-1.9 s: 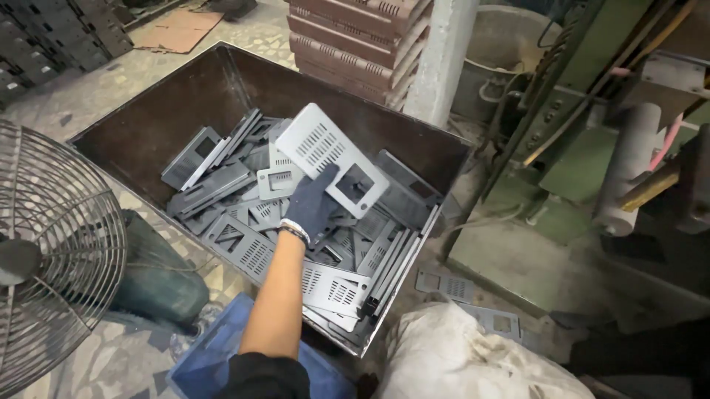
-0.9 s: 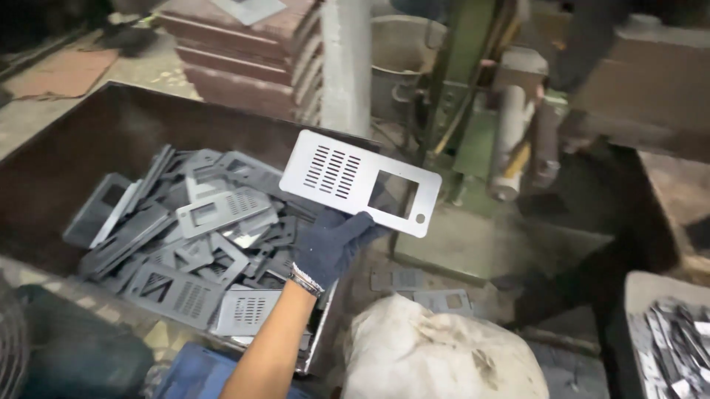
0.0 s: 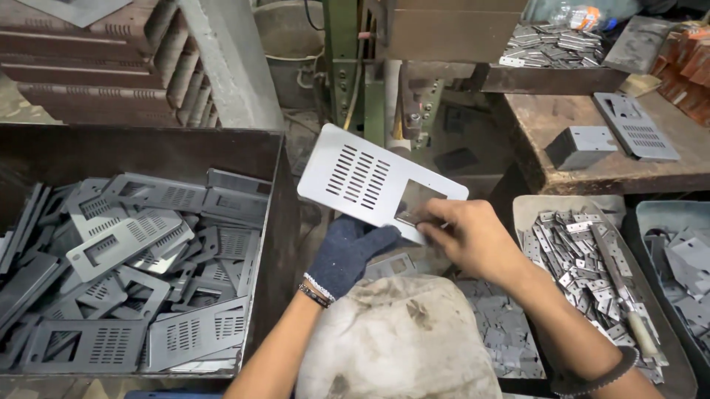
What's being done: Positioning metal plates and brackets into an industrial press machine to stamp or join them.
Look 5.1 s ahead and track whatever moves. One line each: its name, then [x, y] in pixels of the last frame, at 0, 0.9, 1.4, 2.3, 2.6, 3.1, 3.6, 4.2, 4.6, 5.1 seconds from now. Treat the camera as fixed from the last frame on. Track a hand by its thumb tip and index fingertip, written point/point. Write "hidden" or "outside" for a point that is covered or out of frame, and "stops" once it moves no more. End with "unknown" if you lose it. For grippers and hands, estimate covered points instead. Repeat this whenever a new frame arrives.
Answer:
gray vented metal panel: [380, 186] [377, 168] [377, 165] [375, 138] [380, 100] [379, 100] [373, 103] [391, 100] [389, 100] [378, 105]
small steel hinge: [413, 218] [415, 194] [416, 188] [416, 152] [419, 107] [418, 106] [424, 116] [429, 106] [428, 106] [429, 115]
left hand: [391, 234]/[388, 216] [372, 199]/[380, 191] [372, 197]/[377, 189] [374, 167]/[369, 151] [380, 123]/[374, 116] [378, 120]/[371, 115] [376, 120]/[370, 116] [364, 116]/[361, 115] stops
right hand: [424, 229]/[421, 220] [455, 214]/[451, 208] [457, 207]/[453, 201] [460, 166]/[461, 169] [461, 119]/[460, 122] [456, 116]/[456, 117] [455, 117]/[457, 118] [473, 119]/[472, 121] stops

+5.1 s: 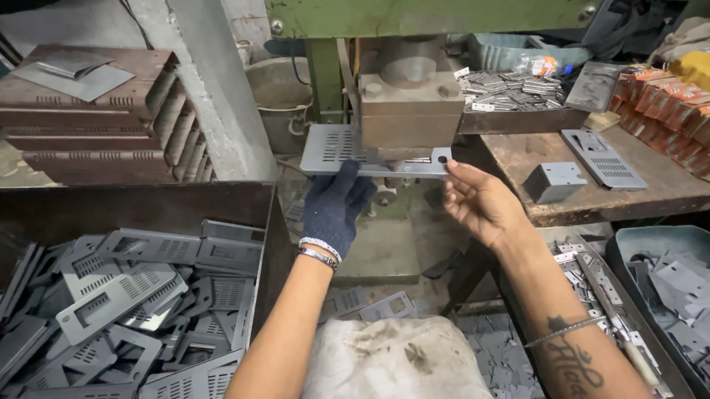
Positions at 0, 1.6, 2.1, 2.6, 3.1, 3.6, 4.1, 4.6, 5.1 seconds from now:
gray vented metal panel: [366, 155] [363, 317] [384, 284] [404, 251] [424, 219] [438, 234] [438, 228] stops
small steel hinge: [413, 162] hidden hidden hidden [403, 239] [411, 248] [408, 241] stops
small square metal cover plate: [562, 174] [562, 174] [583, 179] [510, 169] [431, 248] [431, 260] [428, 255] stops
left hand: [350, 169]/[347, 165] [281, 301]/[287, 278] unknown
right hand: [454, 165]/[451, 168] [558, 197]/[604, 189] [563, 195]/[603, 187] [513, 189]/[542, 167] [439, 276]/[454, 225] [452, 249]/[451, 239] stops

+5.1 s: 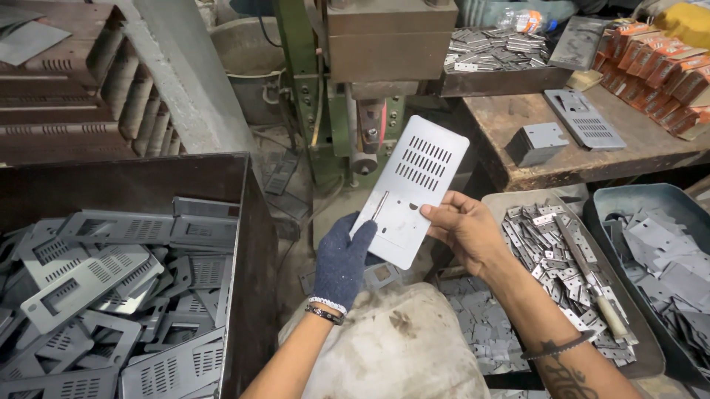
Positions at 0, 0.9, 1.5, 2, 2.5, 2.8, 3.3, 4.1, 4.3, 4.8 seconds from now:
gray vented metal panel: [409, 192] [413, 196] [413, 195] [417, 172] [382, 133] [381, 132] [378, 142] [376, 141] [374, 140] [381, 125]
small steel hinge: [380, 206] [383, 211] [383, 209] [385, 186] [353, 138] [352, 135] [353, 138] [351, 139] [350, 137] [357, 126]
small square metal cover plate: [399, 219] [402, 225] [402, 224] [405, 201] [378, 150] [378, 147] [380, 150] [380, 145] [379, 143] [385, 131]
left hand: [371, 226]/[370, 217] [372, 232]/[372, 219] [374, 232]/[373, 218] [377, 211]/[378, 200] [349, 157]/[352, 153] [351, 155]/[356, 151] [351, 155]/[358, 150] [357, 159]/[354, 138] [355, 167]/[355, 141] [361, 157]/[356, 131]
right hand: [426, 207]/[425, 203] [429, 215]/[429, 210] [431, 212]/[431, 206] [438, 187]/[439, 178] [405, 131]/[409, 128] [405, 128]/[401, 124] [409, 128]/[405, 128] [409, 120]/[412, 117] [408, 120]/[411, 119] [409, 109]/[410, 108]

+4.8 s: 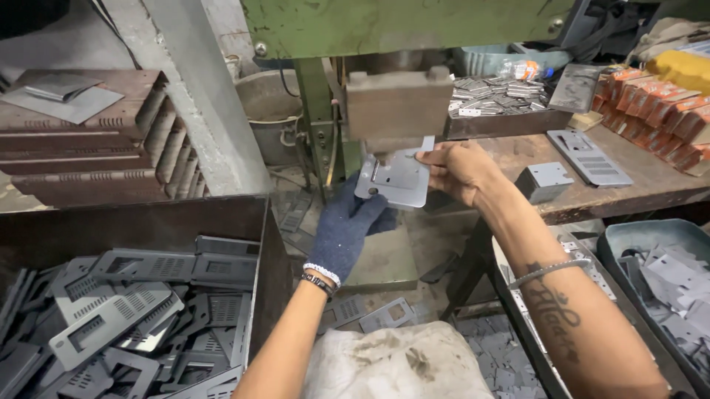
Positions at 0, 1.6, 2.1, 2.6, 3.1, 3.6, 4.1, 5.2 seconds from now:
gray vented metal panel: [206, 389] hidden hidden hidden [131, 257] [282, 284] [366, 312] [415, 300]
small steel hinge: hidden hidden hidden hidden hidden hidden [559, 325] [417, 275]
left hand: [380, 201]/[374, 176] [131, 258]/[135, 252] unknown

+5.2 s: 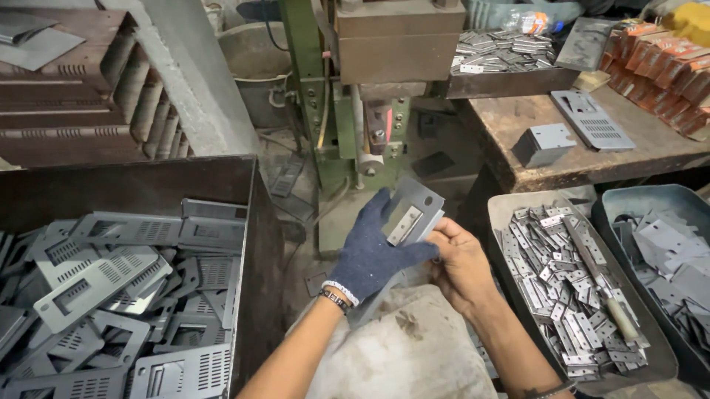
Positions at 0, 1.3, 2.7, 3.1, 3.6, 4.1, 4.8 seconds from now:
gray vented metal panel: [399, 238] [357, 190] [348, 160] [342, 115] [342, 113] [337, 116] [350, 118]
small steel hinge: [404, 225] [397, 210] [391, 175] [381, 122] [380, 119] [381, 119] [393, 120]
left hand: [431, 250]/[384, 191] [357, 220]/[362, 210] [346, 185]/[346, 174] [338, 131]/[337, 127] [338, 126]/[333, 125] [337, 127]/[334, 125] [319, 126]/[316, 123]
right hand: [424, 234]/[419, 226] [439, 219]/[433, 213] [436, 182]/[428, 178] [426, 122]/[426, 125] [422, 117]/[422, 119] [421, 119]/[420, 120] [431, 119]/[430, 121]

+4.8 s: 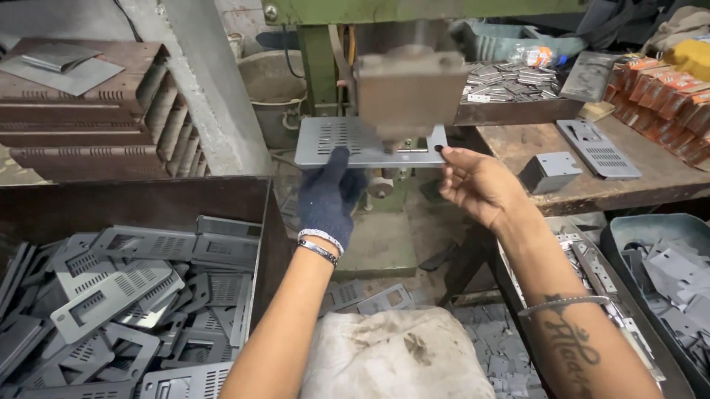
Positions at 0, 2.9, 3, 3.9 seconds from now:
gray vented metal panel: [368, 146] hidden hidden [421, 236]
small steel hinge: [410, 150] hidden hidden [395, 250]
small square metal cover plate: [558, 164] [557, 156] [529, 161] [418, 262]
right hand: [447, 150]/[445, 152] [551, 174]/[586, 159] [528, 189]/[560, 166] [441, 243]/[438, 239]

